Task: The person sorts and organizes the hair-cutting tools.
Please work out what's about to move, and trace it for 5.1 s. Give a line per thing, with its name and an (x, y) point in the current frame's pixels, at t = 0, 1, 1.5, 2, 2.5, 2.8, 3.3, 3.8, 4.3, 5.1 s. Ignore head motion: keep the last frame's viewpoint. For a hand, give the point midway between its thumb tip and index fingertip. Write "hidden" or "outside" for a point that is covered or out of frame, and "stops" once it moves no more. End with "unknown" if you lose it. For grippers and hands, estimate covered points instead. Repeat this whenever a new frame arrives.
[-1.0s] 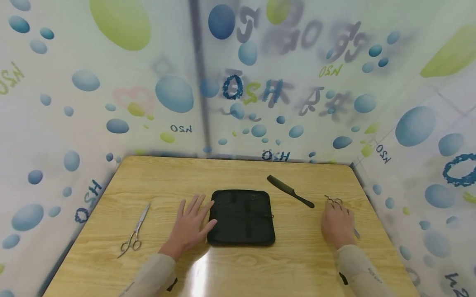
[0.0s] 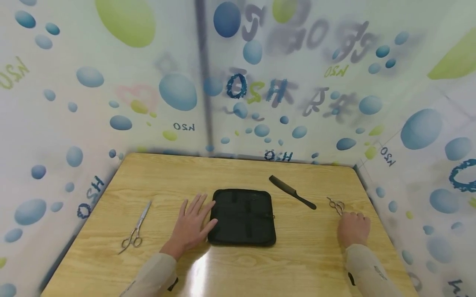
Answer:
silver thinning shears: (345, 217) (336, 215) (315, 207) (290, 200) (269, 203) (261, 205) (251, 209) (245, 213) (241, 217) (225, 206)
left hand: (211, 212) (210, 211) (212, 211) (217, 209) (222, 208) (225, 208) (232, 209) (236, 211) (234, 216) (217, 207)
right hand: (342, 223) (335, 222) (314, 210) (288, 203) (267, 204) (260, 205) (249, 208) (242, 212) (239, 215) (253, 205)

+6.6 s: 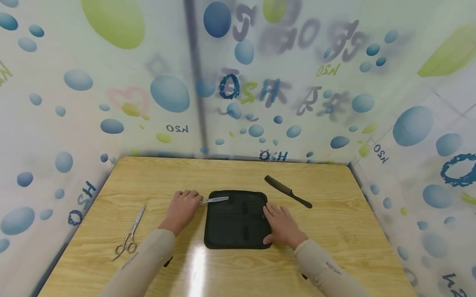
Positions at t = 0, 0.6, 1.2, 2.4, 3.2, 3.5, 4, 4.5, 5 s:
silver thinning shears: (205, 201) (206, 202) (212, 200) (221, 200) (221, 200) (222, 201) stops
left hand: (198, 203) (202, 203) (205, 202) (214, 202) stops

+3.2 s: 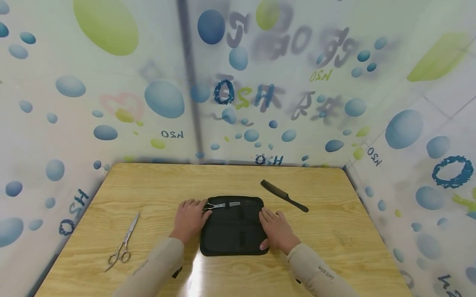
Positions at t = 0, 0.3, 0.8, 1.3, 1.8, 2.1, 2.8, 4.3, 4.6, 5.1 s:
silver thinning shears: (217, 205) (219, 206) (220, 205) (220, 205) (222, 204) (226, 205) (229, 204) (233, 204) stops
left hand: (205, 206) (206, 205) (206, 204) (206, 205) (208, 206) (212, 206) (215, 205) (220, 204) stops

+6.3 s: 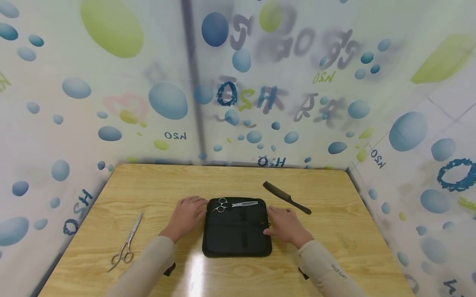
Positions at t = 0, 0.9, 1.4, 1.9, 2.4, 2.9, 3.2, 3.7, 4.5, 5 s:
silver pointed hair scissors: (129, 241) (129, 241) (129, 241) (131, 239) (131, 239) (132, 239) (135, 237) (145, 231) (173, 219) (198, 210)
left hand: (204, 207) (150, 213) (130, 228) (130, 236) (128, 238) (130, 239) (131, 237) (141, 231) (167, 214) (191, 205)
right hand: (261, 220) (263, 219) (264, 219) (265, 218) (265, 219) (264, 219) (264, 219) (263, 220) (256, 217) (250, 217)

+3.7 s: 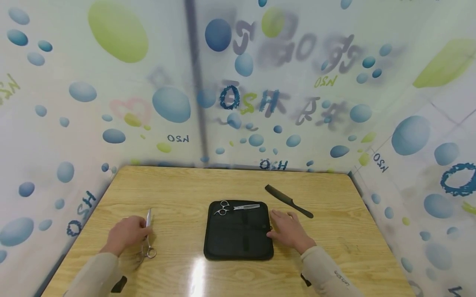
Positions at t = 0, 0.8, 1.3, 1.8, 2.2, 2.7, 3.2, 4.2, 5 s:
silver pointed hair scissors: (147, 233) (175, 221) (200, 212) (222, 212) (235, 213) (241, 215) (242, 215) (255, 212) (270, 214)
left hand: (143, 233) (169, 216) (193, 207) (214, 208) (227, 208) (235, 211) (236, 212) (211, 213) (206, 236)
right hand: (265, 223) (258, 220) (252, 220) (243, 216) (239, 215) (241, 220) (242, 220) (254, 217) (268, 218)

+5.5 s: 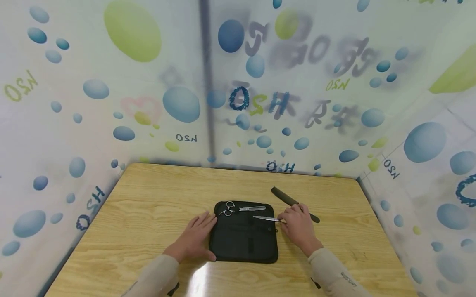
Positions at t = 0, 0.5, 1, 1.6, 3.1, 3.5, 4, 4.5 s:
silver pointed hair scissors: (277, 220) (278, 221) (276, 222) (272, 221) (261, 221) (258, 221) stops
right hand: (276, 221) (275, 222) (272, 222) (269, 222) (259, 220) (256, 220) stops

